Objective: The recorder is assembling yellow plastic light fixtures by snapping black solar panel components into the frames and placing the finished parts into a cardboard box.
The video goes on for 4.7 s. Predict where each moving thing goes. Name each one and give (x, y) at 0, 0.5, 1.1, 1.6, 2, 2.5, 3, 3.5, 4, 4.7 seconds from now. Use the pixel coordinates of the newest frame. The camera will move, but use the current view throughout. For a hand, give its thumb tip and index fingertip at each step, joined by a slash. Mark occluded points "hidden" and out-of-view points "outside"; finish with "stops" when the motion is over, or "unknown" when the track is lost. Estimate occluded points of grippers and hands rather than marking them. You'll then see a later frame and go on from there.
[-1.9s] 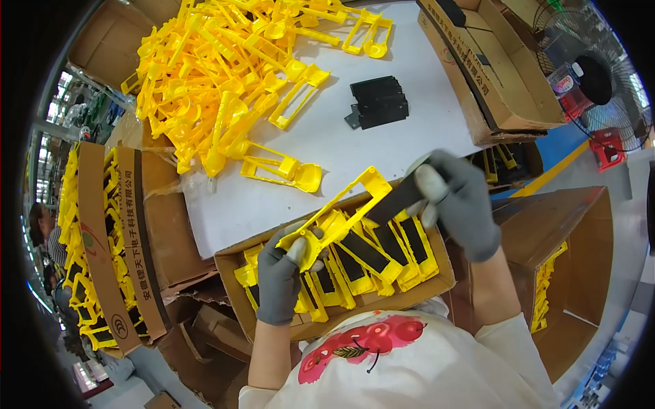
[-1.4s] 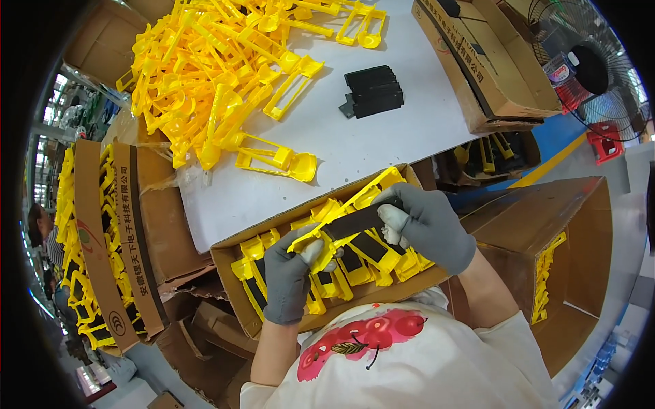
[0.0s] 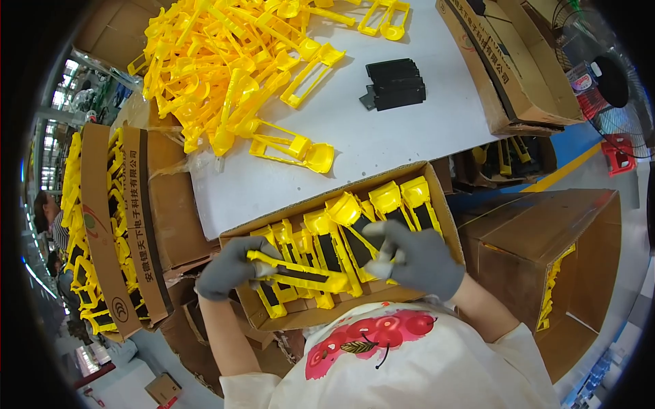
yellow plastic frame: (277, 138) (277, 138) (287, 175) (298, 168) (297, 154) (304, 146) (351, 201) (366, 214) (369, 216) (362, 250)
black solar panel strip: hidden hidden (399, 115) (398, 115) (400, 118) (412, 132) (368, 212) (375, 226) (376, 229) hidden
left hand: (279, 271)/(280, 261) (243, 142)/(264, 121) (257, 197)/(258, 161) (258, 208)/(275, 181) (266, 191)/(266, 169) (276, 168)/(270, 160) (314, 224)/(319, 206) (333, 243)/(336, 224) (340, 248)/(343, 227) (336, 265)/(338, 248)
right hand: (370, 270)/(373, 235) (424, 106)/(417, 95) (410, 123)/(409, 105) (412, 120)/(412, 103) (412, 127)/(419, 116) (422, 141)/(427, 138) (389, 214)/(393, 204) (392, 226)/(407, 212) (395, 228)/(409, 214) (395, 242)/(408, 198)

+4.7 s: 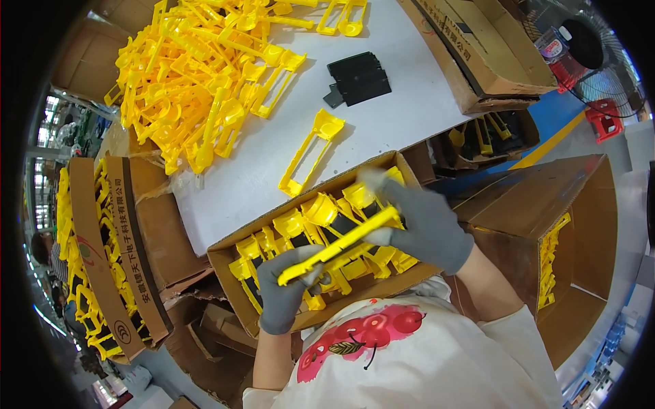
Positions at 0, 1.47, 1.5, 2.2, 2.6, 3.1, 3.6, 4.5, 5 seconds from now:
yellow plastic frame: (312, 152) (312, 152) (293, 156) (325, 202) (328, 216) (332, 249) (319, 286) hidden hidden
yellow plastic frame: (278, 85) (278, 85) (278, 85) (278, 85) (278, 85) (278, 85) (278, 85) (278, 85) (304, 136)
black solar panel strip: hidden (367, 98) (367, 99) (347, 213) (344, 224) hidden hidden hidden hidden
left hand: (319, 264)/(320, 248) (306, 134)/(327, 119) (297, 134)/(317, 117) (302, 232)/(309, 213) (315, 241)/(317, 221) (325, 260)/(323, 248) (312, 294)/(310, 283) (275, 78)/(261, 46) (292, 146)/(290, 116)
right hand: (372, 235)/(378, 190) (386, 100)/(385, 86) (387, 104)/(386, 91) (362, 213)/(367, 199) (354, 226)/(365, 211) (374, 238)/(378, 223) (352, 278)/(363, 261) (363, 190)/(366, 173) (389, 138)/(393, 129)

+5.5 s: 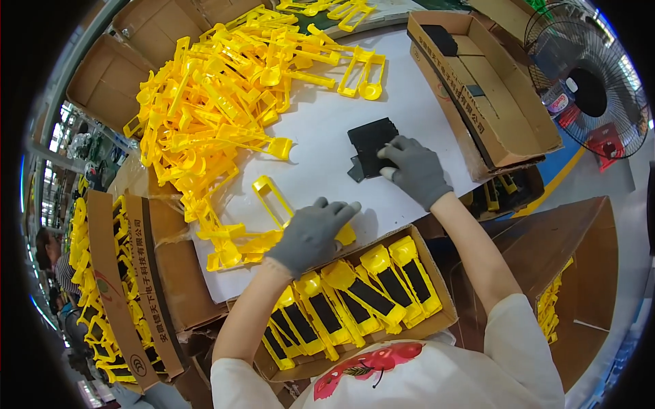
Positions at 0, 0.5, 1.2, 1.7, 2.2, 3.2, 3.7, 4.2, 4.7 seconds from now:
yellow plastic frame: (333, 237) (285, 249) (352, 277) (352, 280) (349, 311) hidden hidden hidden hidden
yellow plastic frame: (274, 202) (274, 202) (274, 202) (274, 202) (274, 202) (275, 208) (265, 223) (346, 271) (350, 278)
black solar panel strip: (381, 164) (391, 168) (367, 282) (365, 282) hidden hidden hidden hidden hidden
black solar panel strip: hidden hidden (385, 169) (385, 169) (385, 169) (380, 168) (387, 185) (360, 282) (360, 288)
left hand: (338, 240)/(353, 208) (270, 243)/(270, 228) (328, 297)/(334, 281) (339, 298)/(339, 281) (336, 320)/(335, 308) (293, 247)/(292, 213) (257, 250)/(256, 228) (321, 299)/(323, 279) (333, 305)/(334, 286)
right hand: (387, 172)/(385, 156) (393, 176)/(397, 167) (381, 281)/(381, 266) (374, 283)/(387, 260) (377, 303)/(385, 290) (393, 170)/(392, 158) (380, 181)/(387, 168) (374, 274)/(375, 259) (372, 278)/(380, 262)

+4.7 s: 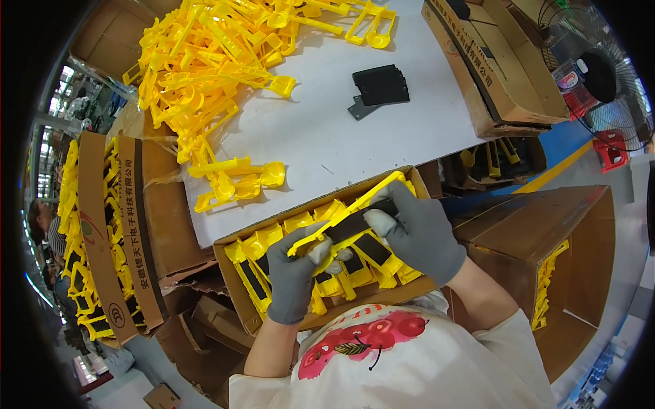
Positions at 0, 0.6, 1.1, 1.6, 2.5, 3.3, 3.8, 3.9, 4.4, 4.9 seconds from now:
yellow plastic frame: (346, 214) (343, 254) (233, 294) (253, 286) hidden hidden hidden hidden hidden hidden
yellow plastic frame: (251, 180) (251, 180) (251, 180) (258, 181) (306, 193) (337, 209) (353, 254) (347, 269) (254, 284) (254, 284)
black solar panel strip: (356, 222) (278, 272) (236, 298) (257, 292) hidden hidden hidden hidden hidden hidden
black solar panel strip: hidden hidden hidden hidden (385, 153) (352, 217) (304, 252) (295, 259) (257, 287) (257, 287)
left hand: (325, 244)/(327, 224) (327, 266)/(329, 252) (221, 287)/(219, 281) (260, 190)/(285, 154) (280, 217)/(285, 202) (324, 235)/(323, 216) (334, 268)/(336, 253) (322, 280)/(324, 266) (224, 266)/(218, 249) (255, 197)/(279, 176)
right hand: (370, 214)/(379, 198) (376, 246)/(382, 233) (359, 255)/(364, 222) (399, 130)/(397, 116) (405, 157)/(407, 150) (360, 216)/(377, 193) (384, 248)/(390, 239) (377, 264)/(384, 251) (387, 242)/(389, 216) (399, 107)/(400, 94)

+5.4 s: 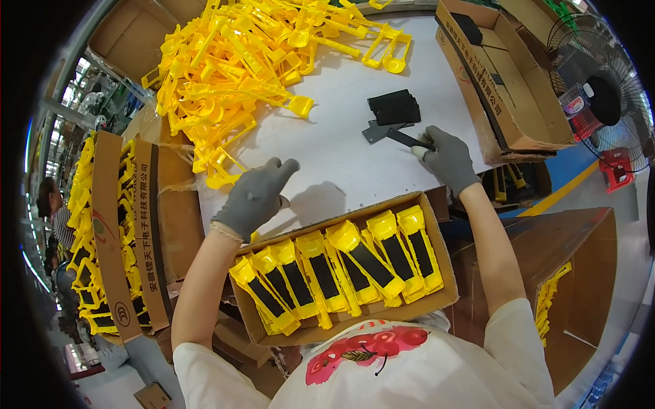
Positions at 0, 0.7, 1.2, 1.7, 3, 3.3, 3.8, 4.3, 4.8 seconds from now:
yellow plastic frame: hidden hidden (299, 185) (364, 233) (258, 302) (267, 283) stops
yellow plastic frame: (225, 180) (225, 180) (225, 180) (225, 180) (225, 180) (241, 182) (294, 180) (286, 192) (304, 202)
yellow plastic frame: (239, 183) (239, 183) (239, 183) (239, 183) (239, 183) (239, 183) (310, 175) (290, 198) (300, 228)
black solar panel strip: (408, 140) (419, 178) (415, 208) (380, 241) (259, 305) (271, 285) stops
left hand: (274, 199)/(290, 172) (291, 189)/(298, 182) (255, 196)/(257, 188) (331, 253)/(339, 234) (242, 296)/(240, 282) (230, 202)/(216, 188) (261, 180)/(257, 172) (278, 193)/(265, 193) (289, 200)/(280, 172)
right hand: (415, 151)/(423, 143) (421, 189)/(430, 185) (427, 213)/(426, 210) (394, 239)/(396, 229) (371, 286)/(370, 259) (389, 245)/(391, 225) (399, 206)/(401, 191) (293, 160)/(308, 128) (326, 202)/(305, 186)

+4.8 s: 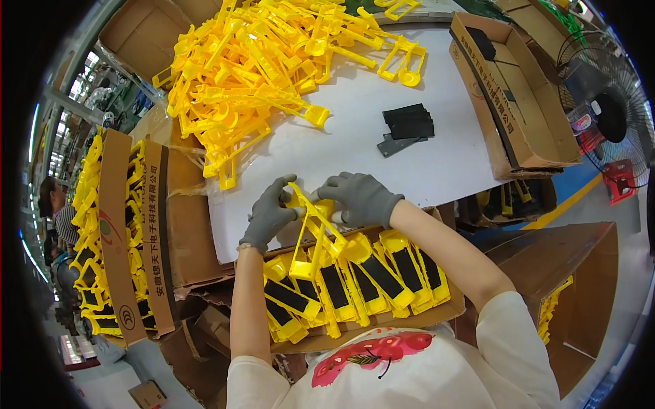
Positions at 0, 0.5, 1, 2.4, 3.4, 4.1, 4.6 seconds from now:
yellow plastic frame: (317, 217) (288, 225) (253, 229) (356, 243) (379, 261) (347, 280) (307, 291)
yellow plastic frame: (310, 241) (321, 199) (314, 193) stops
black solar panel strip: hidden hidden hidden (379, 255) (386, 269) (354, 284) (309, 293)
stack of black solar panels: (408, 122) (408, 122) (404, 124) (395, 160) stops
left hand: (298, 212)/(290, 183) (261, 234)/(265, 224) (236, 252)/(239, 241) (326, 265)/(331, 249) (360, 278)/(361, 262) (294, 290)/(287, 273) (285, 310)/(283, 305)
right hand: (336, 215)/(315, 199) (356, 194)/(349, 175) (403, 117)/(404, 95) (402, 248)/(403, 237) (409, 260)/(427, 223) (377, 290)/(379, 284) (319, 328)/(314, 292)

